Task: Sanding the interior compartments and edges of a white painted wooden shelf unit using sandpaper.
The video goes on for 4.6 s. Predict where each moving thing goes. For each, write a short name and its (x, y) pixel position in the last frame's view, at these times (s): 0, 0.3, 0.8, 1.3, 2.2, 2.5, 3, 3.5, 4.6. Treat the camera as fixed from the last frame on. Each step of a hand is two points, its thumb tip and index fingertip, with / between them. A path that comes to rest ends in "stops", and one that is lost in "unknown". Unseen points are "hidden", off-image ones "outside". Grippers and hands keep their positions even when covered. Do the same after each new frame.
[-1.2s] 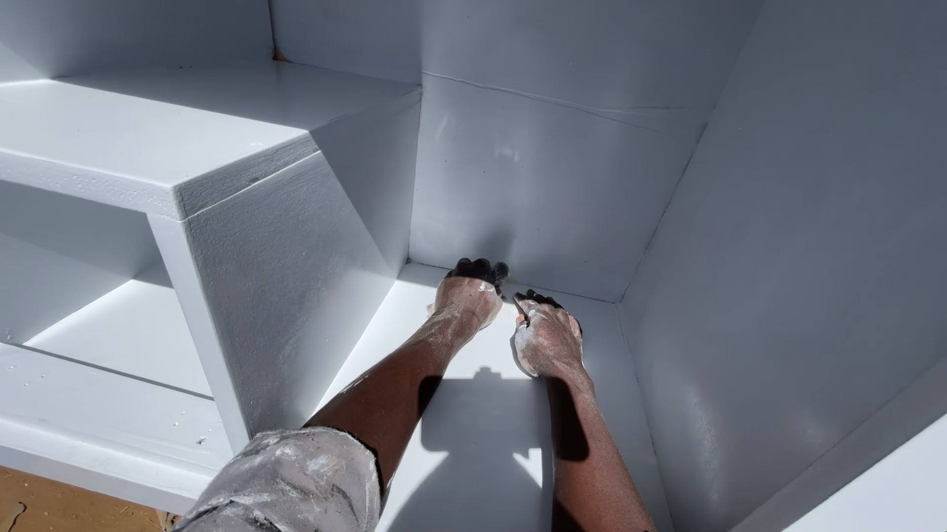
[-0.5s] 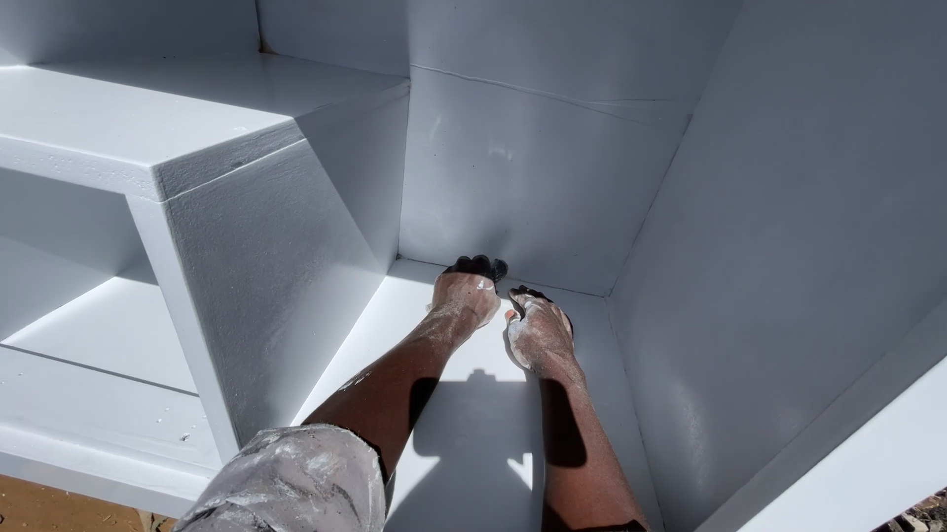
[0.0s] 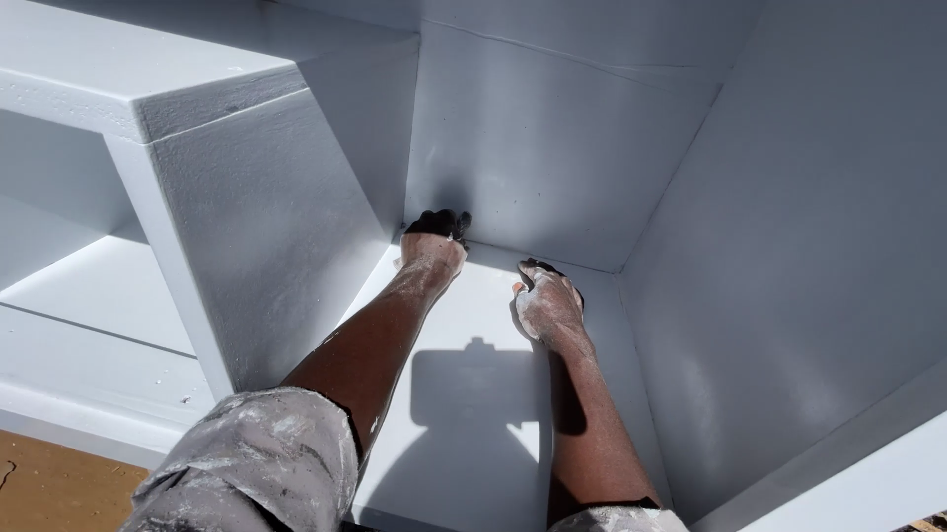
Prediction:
worn gray sandpaper piece: hidden hidden (514, 272) (512, 272) (515, 274) (381, 246) (443, 293) (434, 281) (484, 295)
left hand: (456, 244)/(451, 251) (478, 271)/(474, 273) (499, 276)/(490, 280) (505, 275)/(498, 278) (496, 284)/(496, 288) (427, 237)/(431, 211) (473, 318)/(476, 316) (463, 289)/(464, 298) (459, 275)/(448, 288)
right hand: (519, 295)/(521, 275) (525, 293)/(524, 274) (531, 297)/(525, 279) (532, 296)/(527, 278) (534, 298)/(532, 281) (503, 288)/(513, 272) (473, 369)/(493, 316) (515, 326)/(539, 305) (523, 311)/(533, 299)

